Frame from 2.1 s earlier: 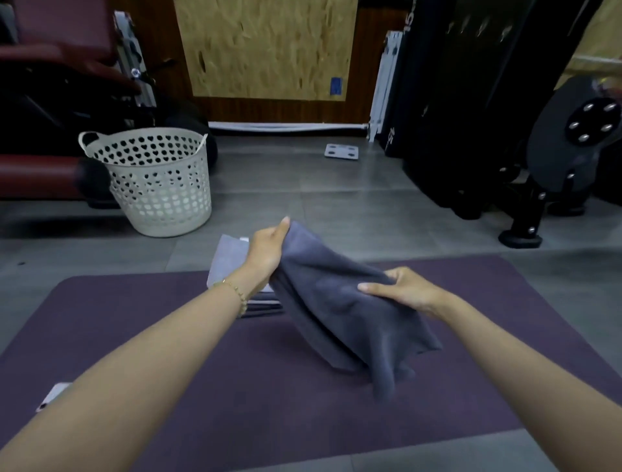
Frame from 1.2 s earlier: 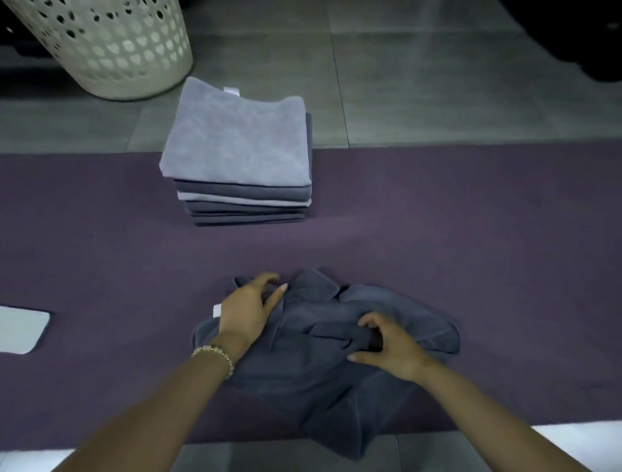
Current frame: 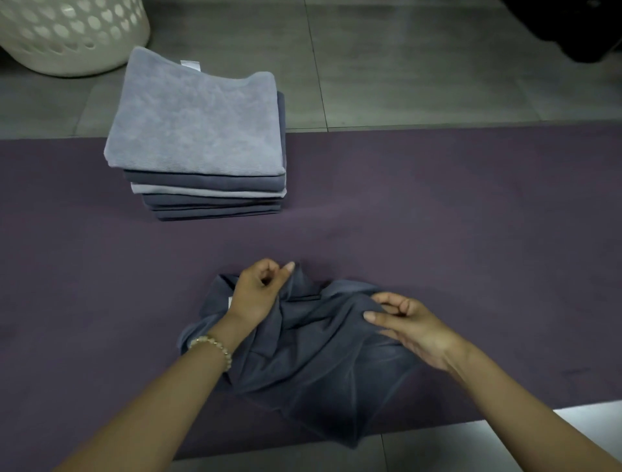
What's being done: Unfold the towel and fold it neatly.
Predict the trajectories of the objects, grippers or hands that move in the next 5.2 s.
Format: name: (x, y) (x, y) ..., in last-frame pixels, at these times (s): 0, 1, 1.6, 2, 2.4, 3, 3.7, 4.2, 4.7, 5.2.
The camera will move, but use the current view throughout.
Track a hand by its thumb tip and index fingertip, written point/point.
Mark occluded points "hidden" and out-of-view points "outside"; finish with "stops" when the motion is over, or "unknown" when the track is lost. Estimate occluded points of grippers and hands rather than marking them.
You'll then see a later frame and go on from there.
dark gray towel: (311, 350) (318, 343) (320, 346) (320, 351) (322, 354) hidden hidden hidden (294, 340) (295, 335)
left hand: (291, 265)/(280, 283) (293, 243)/(317, 257) (309, 256)/(302, 280) (325, 265)/(336, 291) (331, 271)/(341, 301) unknown
right hand: (368, 323)/(360, 307) (358, 265)/(359, 266) (364, 280)/(352, 285) (333, 284)/(333, 281) (336, 286)/(344, 287) unknown

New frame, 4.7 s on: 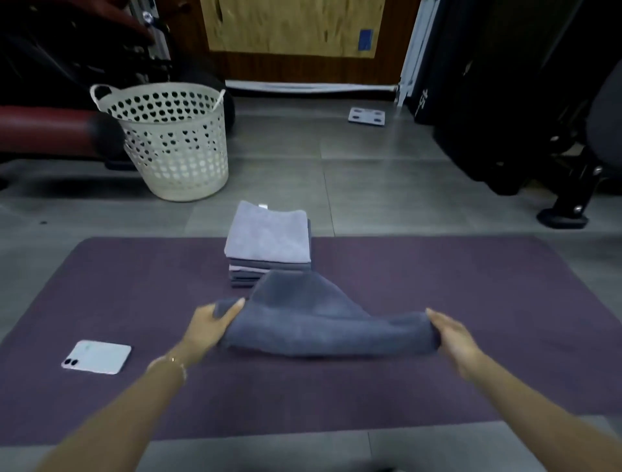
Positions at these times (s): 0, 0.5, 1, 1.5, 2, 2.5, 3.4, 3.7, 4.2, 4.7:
dark gray towel: (321, 321) (314, 356) (313, 360) (315, 349) (313, 353) (316, 354) (311, 351) (314, 341) (311, 342) (312, 333)
left hand: (242, 301)/(239, 317) (259, 345)/(246, 357) (263, 306)/(262, 323) (260, 297)/(260, 299) (248, 297)/(238, 294) (257, 302)/(263, 311) (266, 345)/(258, 343) (260, 307)/(258, 312) (252, 309)/(248, 317) (256, 308)/(243, 303)
right hand: (426, 312)/(417, 315) (386, 342)/(386, 355) (353, 314)/(357, 325) (379, 295)/(374, 302) (373, 301)/(374, 301) (362, 300)/(363, 309) (350, 348)/(362, 348) (361, 316)/(364, 320) (367, 315)/(376, 317) (371, 307)/(379, 304)

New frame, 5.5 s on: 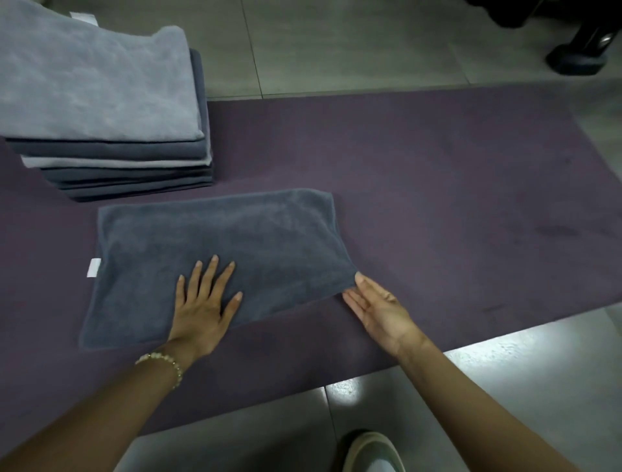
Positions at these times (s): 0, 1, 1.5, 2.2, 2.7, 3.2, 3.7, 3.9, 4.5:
dark gray towel: (216, 265) (213, 266) (219, 265) (226, 264) (231, 263) (267, 242) (290, 253) (298, 256) (293, 261)
left hand: (238, 295)/(226, 260) (315, 296)/(322, 261) (320, 279)/(317, 244) (126, 295)/(79, 288) (132, 307)/(104, 293) (240, 236)/(239, 196) (270, 256)/(262, 236) (279, 250)/(269, 232) (285, 217)/(273, 207)
right hand: (353, 277)/(344, 273) (326, 300)/(339, 286) (354, 299)/(366, 284) (312, 277)/(320, 245) (264, 283)/(270, 253) (311, 215)/(277, 232) (319, 206)/(321, 209) (329, 215)/(336, 231) (342, 246)/(354, 266)

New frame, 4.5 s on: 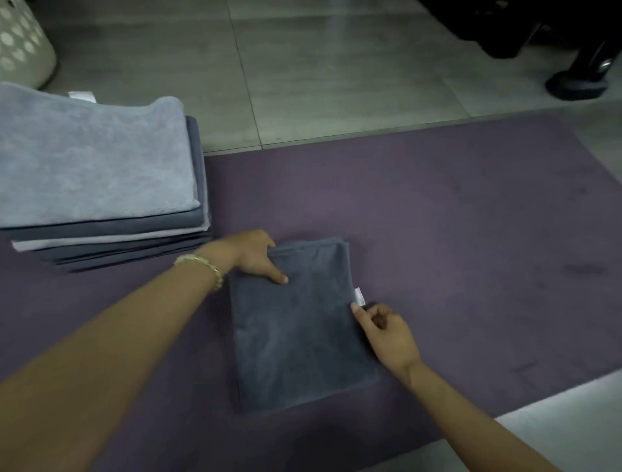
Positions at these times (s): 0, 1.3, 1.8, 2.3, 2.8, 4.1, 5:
dark gray towel: (299, 326) (221, 348) (207, 356) (214, 352) (219, 347) (216, 352) (70, 148)
left hand: (288, 279)/(276, 267) (154, 361)/(134, 387) (189, 341)/(154, 275) (156, 317)/(156, 309) (144, 299)/(138, 304) (174, 375)/(169, 367) outside
right hand: (352, 306)/(366, 328) (280, 326)/(293, 325) (233, 307)/(240, 300) (255, 292)/(267, 284) (267, 279)/(274, 276) (252, 339)/(262, 336) (150, 166)/(179, 164)

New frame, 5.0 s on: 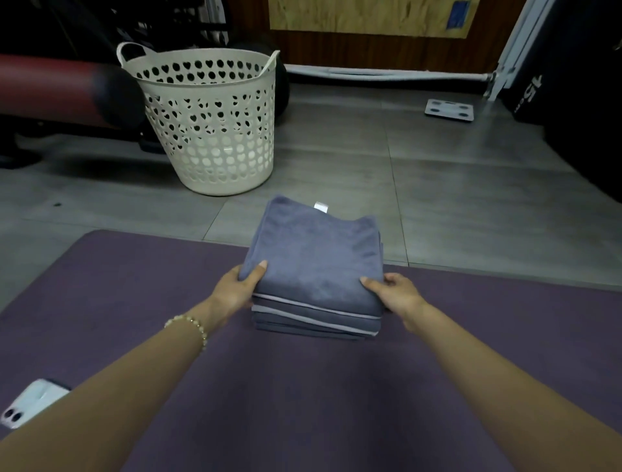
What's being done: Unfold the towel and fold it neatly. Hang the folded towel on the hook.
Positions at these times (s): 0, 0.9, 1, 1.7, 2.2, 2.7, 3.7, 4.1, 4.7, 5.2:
dark gray towel: (316, 255) (321, 251) (326, 247) hidden hidden hidden outside outside outside outside
light gray towel: (313, 307) (324, 301) (331, 275) hidden hidden hidden outside outside outside outside
left hand: (266, 263)/(263, 268) (299, 245)/(295, 254) (308, 223)/(301, 231) unknown
right hand: (360, 279)/(372, 278) (362, 284)/(367, 285) (374, 270)/(379, 278) unknown

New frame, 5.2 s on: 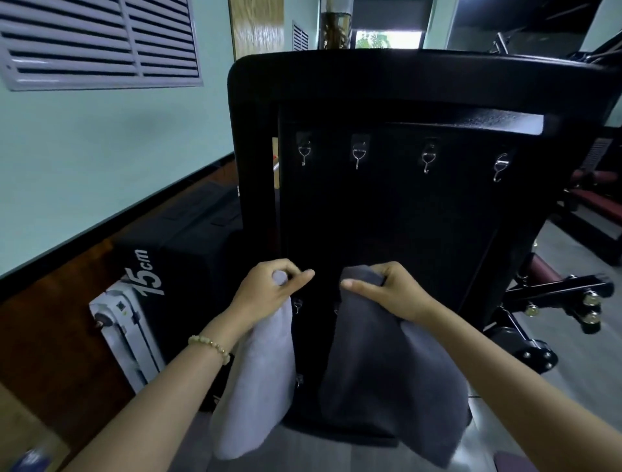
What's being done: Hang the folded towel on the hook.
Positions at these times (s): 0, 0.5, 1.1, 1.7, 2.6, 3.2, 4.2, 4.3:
dark gray towel: (391, 365) (348, 380) (298, 360) (300, 336) (287, 338) stops
light gray towel: (258, 375) (289, 396) (251, 365) (265, 344) (265, 357) (254, 349) (364, 346) (362, 339)
left hand: (314, 270)/(307, 283) (344, 299)/(331, 320) (280, 318)/(279, 321) (287, 307)/(288, 307) (274, 311)/(274, 308) (262, 300)/(260, 313) (345, 311)/(340, 310) (342, 311)/(340, 315)
right hand: (345, 281)/(352, 294) (337, 318)/(335, 323) (299, 324)/(297, 324) (301, 313)/(299, 311) (290, 313)/(294, 309) (271, 322)/(273, 313) (376, 299)/(375, 309) (381, 289)/(381, 301)

